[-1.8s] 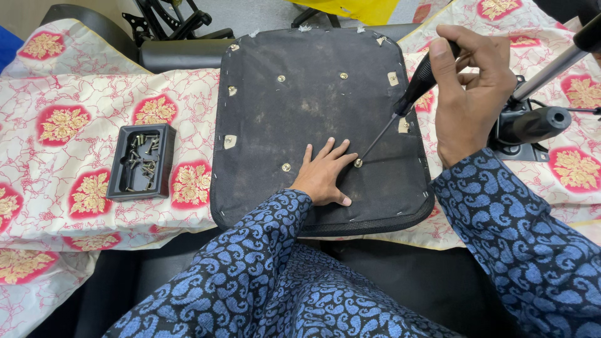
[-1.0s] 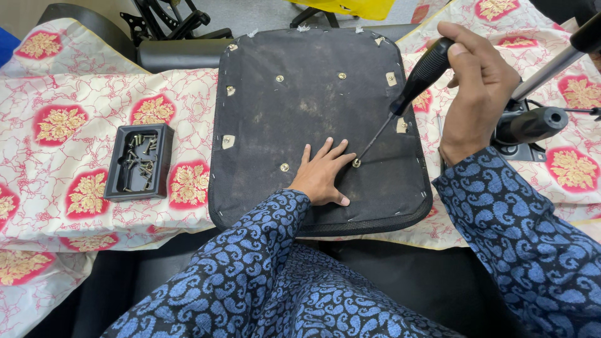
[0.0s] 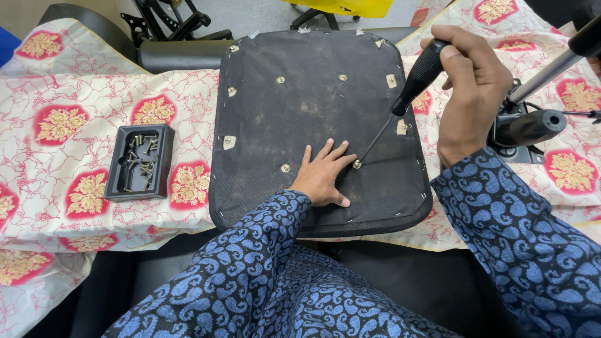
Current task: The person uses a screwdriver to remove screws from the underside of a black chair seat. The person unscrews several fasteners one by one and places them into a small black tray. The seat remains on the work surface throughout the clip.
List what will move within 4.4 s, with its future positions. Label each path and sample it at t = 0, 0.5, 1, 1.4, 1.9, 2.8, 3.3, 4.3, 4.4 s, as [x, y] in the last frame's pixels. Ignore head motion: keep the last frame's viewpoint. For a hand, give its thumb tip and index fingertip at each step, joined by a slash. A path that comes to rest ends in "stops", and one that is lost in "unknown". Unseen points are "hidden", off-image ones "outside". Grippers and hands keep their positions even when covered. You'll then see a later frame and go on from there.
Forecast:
right hand: [448, 47]/[438, 30] [444, 50]/[437, 32] [442, 54]/[438, 31] [434, 52]/[429, 34] [435, 54]/[432, 31] [431, 53]/[434, 29] [426, 55]/[431, 33] [419, 50]/[428, 32] [430, 51]/[433, 27]

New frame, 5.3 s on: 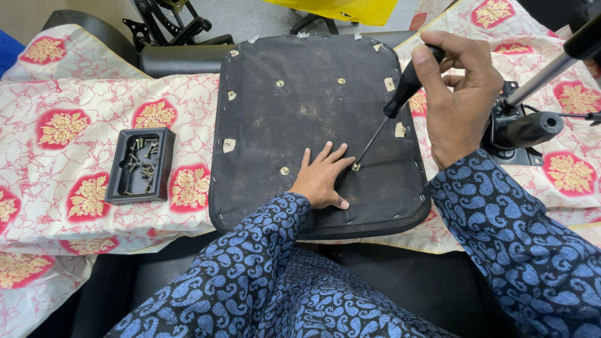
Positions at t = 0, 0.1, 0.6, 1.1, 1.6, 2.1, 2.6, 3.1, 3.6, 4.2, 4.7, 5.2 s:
right hand: [417, 48]/[424, 35] [418, 51]/[425, 35] [417, 54]/[423, 32] [413, 54]/[421, 33] [418, 50]/[424, 31] [424, 52]/[425, 37] [421, 50]/[424, 35] [421, 52]/[428, 31] [421, 51]/[428, 29] [430, 53]/[428, 33] [427, 55]/[430, 31] [423, 58]/[428, 29]

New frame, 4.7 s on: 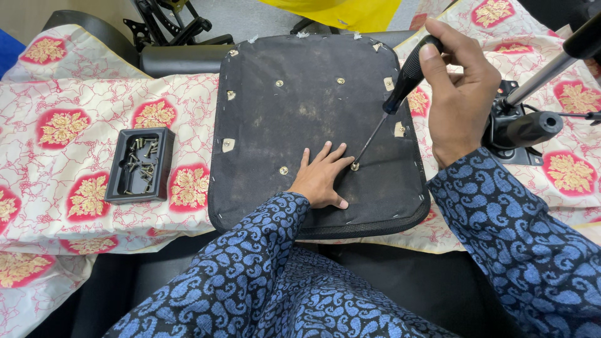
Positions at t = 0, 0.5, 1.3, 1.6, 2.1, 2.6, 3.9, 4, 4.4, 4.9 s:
large black-handled screwdriver: [391, 105] [389, 106] [391, 107] [393, 107] [388, 118] [422, 115] [395, 145] [389, 148] stops
brass screw: [355, 166] [355, 166] [354, 166] [354, 166] [365, 168] [365, 168] hidden hidden [360, 134] hidden
right hand: [424, 55]/[427, 30] [421, 57]/[426, 28] [413, 53]/[421, 30] [422, 54]/[425, 26] [404, 70]/[410, 43] [468, 54]/[472, 44] [415, 158]/[435, 151] [415, 149]/[431, 143] [379, 131]/[370, 124] [365, 143]/[359, 142]

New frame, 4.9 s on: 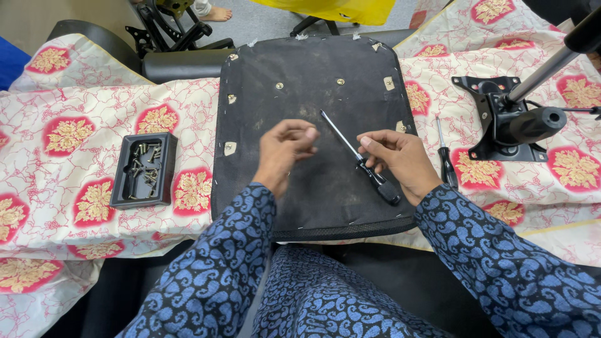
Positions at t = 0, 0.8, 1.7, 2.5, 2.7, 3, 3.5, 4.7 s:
large black-handled screwdriver: [364, 165] [360, 167] [391, 129] [352, 125] [334, 128] [326, 130] [296, 133] [292, 135]
left hand: [311, 134]/[308, 131] [143, 170]/[135, 170] [323, 155]/[319, 121] [307, 180]/[305, 162] [300, 179]/[298, 160] [298, 180]/[296, 161] [294, 169]/[294, 165] [290, 166]/[292, 161]
right hand: [366, 143]/[360, 142] [358, 163]/[355, 160] [413, 130]/[425, 122] [359, 105]/[389, 75] [337, 107]/[363, 76] [323, 112]/[350, 74] [287, 118]/[295, 73] [281, 118]/[281, 81]

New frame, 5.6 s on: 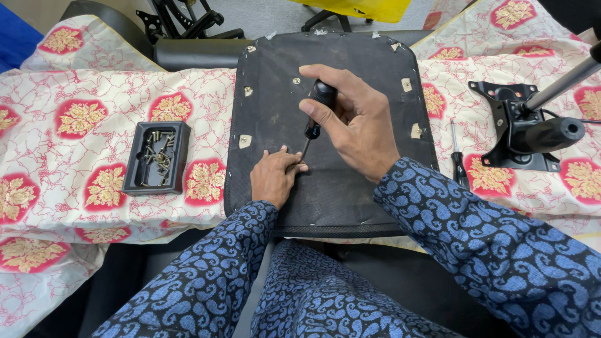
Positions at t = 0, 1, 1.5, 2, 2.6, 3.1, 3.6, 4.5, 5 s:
left hand: [300, 161]/[299, 158] [299, 162]/[299, 161] [300, 165]/[300, 161] [303, 165]/[302, 160] [305, 165]/[302, 162] [307, 176]/[304, 159] [305, 167]/[307, 160] [304, 161]/[307, 157] [306, 160]/[308, 154]
right hand: [303, 107]/[304, 72] [300, 109]/[297, 82] [309, 101]/[306, 75] [307, 100]/[302, 82] [317, 104]/[310, 79] [321, 97]/[325, 71] [297, 102]/[298, 72] [305, 105]/[303, 76] [302, 100]/[297, 79]

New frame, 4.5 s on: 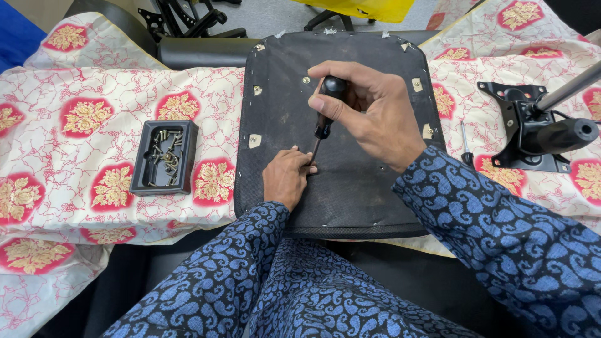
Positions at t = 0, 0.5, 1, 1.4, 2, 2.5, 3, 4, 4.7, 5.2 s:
left hand: [310, 161]/[313, 158] [313, 160]/[314, 155] [313, 158]/[312, 157] [312, 158]/[312, 158] [310, 164]/[311, 155] [304, 180]/[292, 144] stops
right hand: [315, 105]/[312, 76] [311, 100]/[306, 79] [312, 91]/[300, 75] [311, 98]/[300, 76] [315, 91]/[307, 63] [326, 81]/[325, 67] [340, 77]/[326, 57] [331, 77]/[329, 63] [331, 81]/[328, 66] [337, 73]/[328, 60]

